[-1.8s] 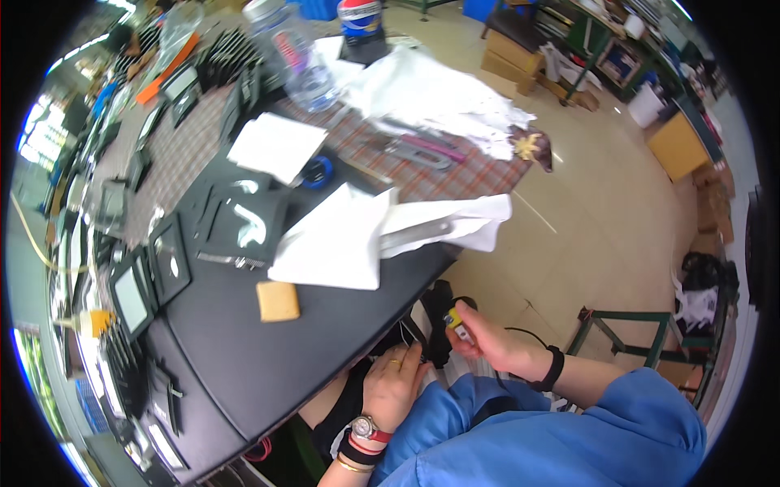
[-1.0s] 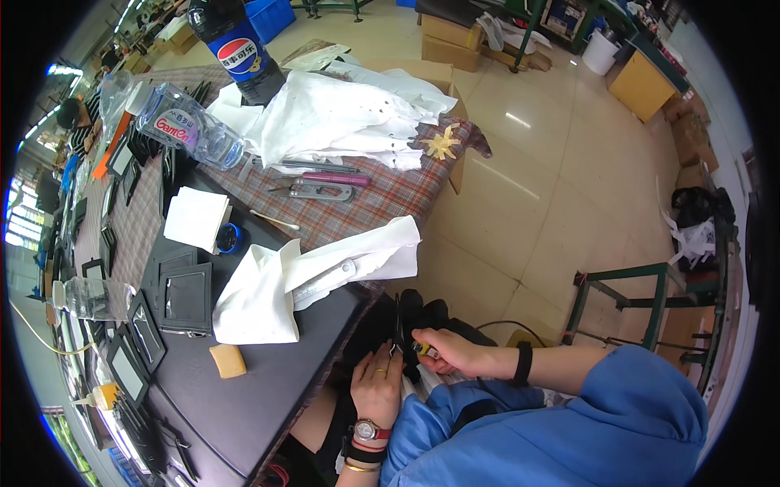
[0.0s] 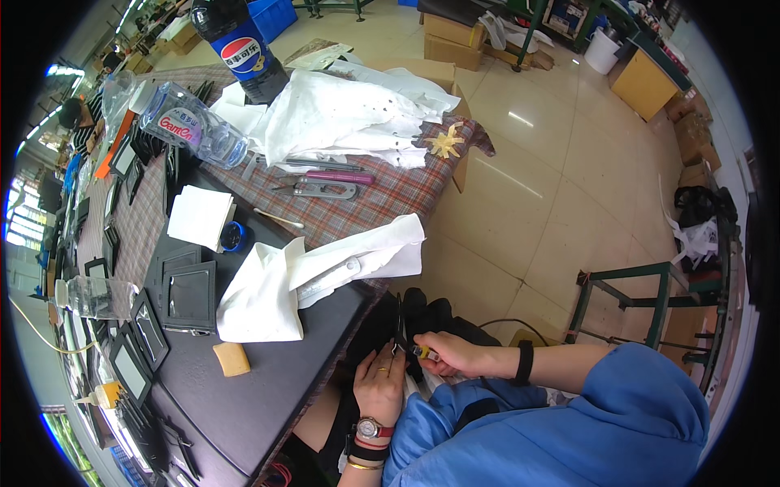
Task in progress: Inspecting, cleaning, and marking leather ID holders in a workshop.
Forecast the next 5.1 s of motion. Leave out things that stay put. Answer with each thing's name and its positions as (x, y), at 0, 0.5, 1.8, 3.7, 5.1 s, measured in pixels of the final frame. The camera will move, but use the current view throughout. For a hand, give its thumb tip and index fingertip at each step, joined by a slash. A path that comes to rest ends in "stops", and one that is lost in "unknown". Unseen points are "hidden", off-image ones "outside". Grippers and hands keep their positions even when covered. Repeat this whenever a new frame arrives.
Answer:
yellow lighter: (425, 352) (426, 353) (323, 208) stops
black leather ID holder: (400, 326) (401, 327) (379, 445) hidden hidden
left hand: (404, 365)/(399, 353) (404, 364)/(400, 353) (315, 444)/(358, 441) (322, 412)/(341, 412) (314, 415)/(344, 423)
right hand: (417, 338)/(435, 365) (416, 337)/(434, 366) (345, 408)/(329, 405) (364, 423)/(368, 422) (370, 421)/(373, 419)

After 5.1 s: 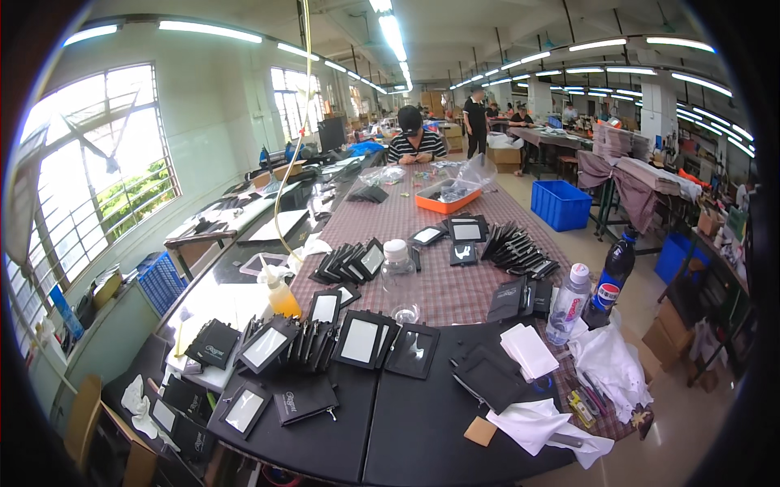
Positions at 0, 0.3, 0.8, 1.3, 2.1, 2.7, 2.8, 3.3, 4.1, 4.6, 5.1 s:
black leather ID holder: hidden hidden hidden hidden outside (389, 448) (388, 447) (390, 449) (387, 448) stops
left hand: outside outside outside outside outside outside/(381, 466) outside/(382, 466) outside/(386, 471) outside/(383, 470) outside/(378, 466) outside/(377, 466)
right hand: outside outside outside outside (469, 481)/(472, 472) (488, 458)/(491, 448) (488, 458)/(491, 448) (486, 456)/(489, 446) (479, 458)/(482, 447) stops

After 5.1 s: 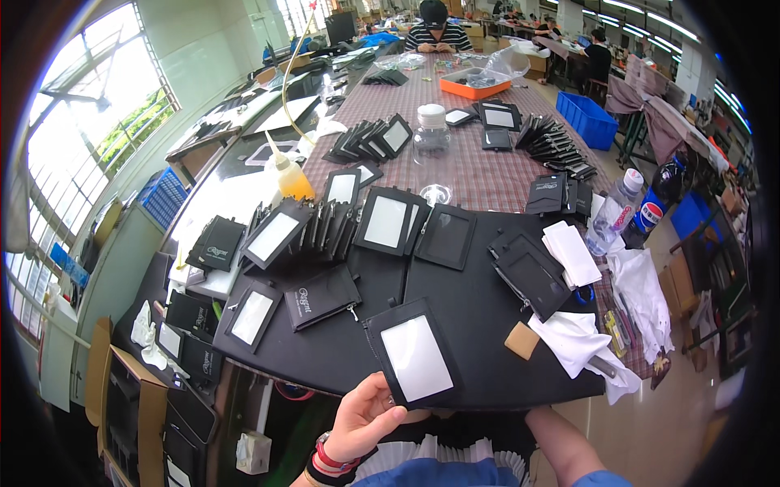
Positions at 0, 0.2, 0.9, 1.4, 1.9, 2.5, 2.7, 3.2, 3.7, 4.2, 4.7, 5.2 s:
black leather ID holder: (413, 356) (412, 356) (407, 356) (413, 320) (410, 326) (411, 326) (414, 327) (422, 329) (429, 329) (420, 329) stops
white cleaning cloth: (576, 343) (576, 343) (576, 343) (576, 343) (576, 343) (576, 343) (576, 343) (576, 343) (576, 343) (574, 339) (639, 349) (633, 269)
short metal ruler: (601, 365) (601, 365) (601, 365) (601, 365) (603, 369) (598, 357) (589, 349) (605, 359) (644, 322) hidden hidden hidden
left hand: (402, 412)/(407, 381) (403, 411)/(407, 383) (399, 411)/(399, 380) (405, 374)/(401, 360) (390, 377)/(397, 356) (393, 377)/(395, 354) (395, 377)/(397, 352) (403, 378)/(402, 355) (409, 378)/(407, 353) (399, 375)/(399, 356) stops
right hand: (493, 370)/(496, 357) (493, 370)/(496, 357) (489, 370)/(491, 356) (484, 392)/(487, 377) (613, 395)/(619, 383) (594, 375)/(604, 367) (587, 364)/(595, 355) (616, 377)/(621, 370) (664, 347)/(664, 343) (599, 363)/(608, 355) (662, 348)/(656, 344) (640, 308)/(640, 301)

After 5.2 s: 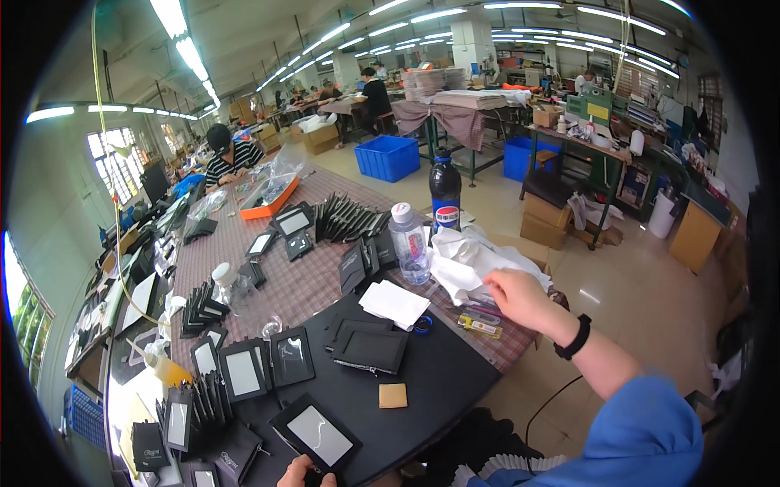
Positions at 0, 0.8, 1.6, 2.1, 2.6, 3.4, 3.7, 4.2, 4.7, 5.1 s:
black leather ID holder: (317, 436) (344, 441) (341, 450) (340, 449) (340, 448) (340, 448) (340, 448) (340, 450) (347, 448) (345, 447)
translucent black pen: hidden (504, 324) (431, 422) (431, 422) (431, 423) (433, 423) (434, 424) (428, 398) stops
left hand: (330, 475)/(316, 460) (345, 486)/(333, 466) outside/(332, 471) outside/(331, 471) outside/(332, 470) outside/(331, 471) outside/(332, 470) outside/(333, 471) outside/(338, 468) outside/(338, 470)
right hand: (493, 286)/(489, 280) (521, 337)/(517, 330) (383, 450)/(390, 441) stops

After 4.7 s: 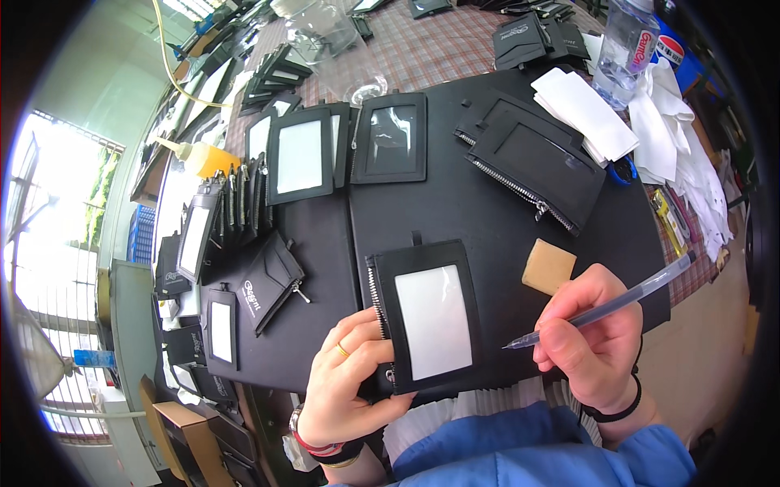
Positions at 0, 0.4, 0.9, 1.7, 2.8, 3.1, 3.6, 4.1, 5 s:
black leather ID holder: (429, 319) (428, 319) (430, 316) (433, 317) (435, 317) (458, 401) (499, 409) stops
translucent black pen: (600, 309) (601, 309) (570, 382) (504, 418) (610, 323) (599, 323) (555, 347) (545, 361) (545, 364)
left hand: (406, 389)/(404, 355) (420, 396)/(402, 357) (429, 390)/(407, 350) (423, 390)/(413, 351) (429, 387)/(406, 359) (449, 467)/(433, 429) (483, 471)/(475, 437) (485, 470)/(472, 440) (486, 463)/(473, 440)
right hand: (541, 333)/(553, 323) (546, 327)/(552, 316) (492, 392)/(510, 369) (434, 409)/(443, 402) (557, 328)/(570, 313) (548, 329)/(548, 303) (466, 381)/(484, 373) (458, 388)/(472, 381) (460, 393)/(473, 383)

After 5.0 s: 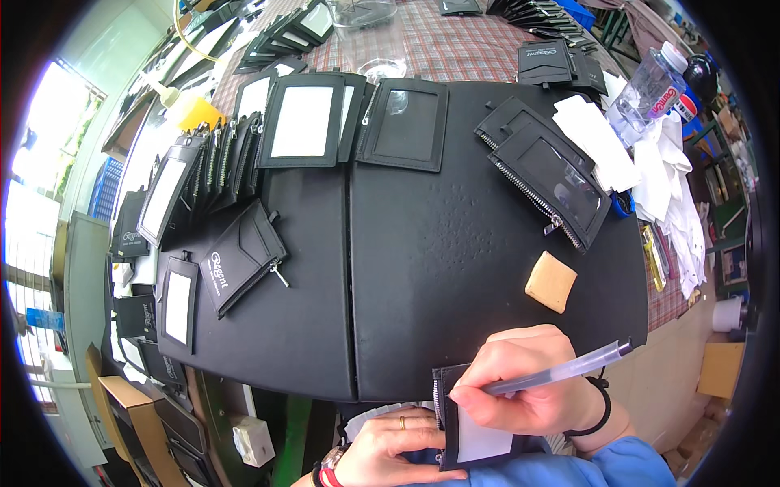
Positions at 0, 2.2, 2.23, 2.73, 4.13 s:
black leather ID holder: (480, 419) (465, 414) (465, 413) (461, 415) (457, 410)
translucent black pen: (545, 375) (609, 302) (610, 302) (566, 390) (607, 335)
right hand: (456, 401)/(470, 390) (604, 302)/(581, 320) (602, 303)/(579, 320) (543, 374)/(536, 355) (545, 347)/(556, 343)

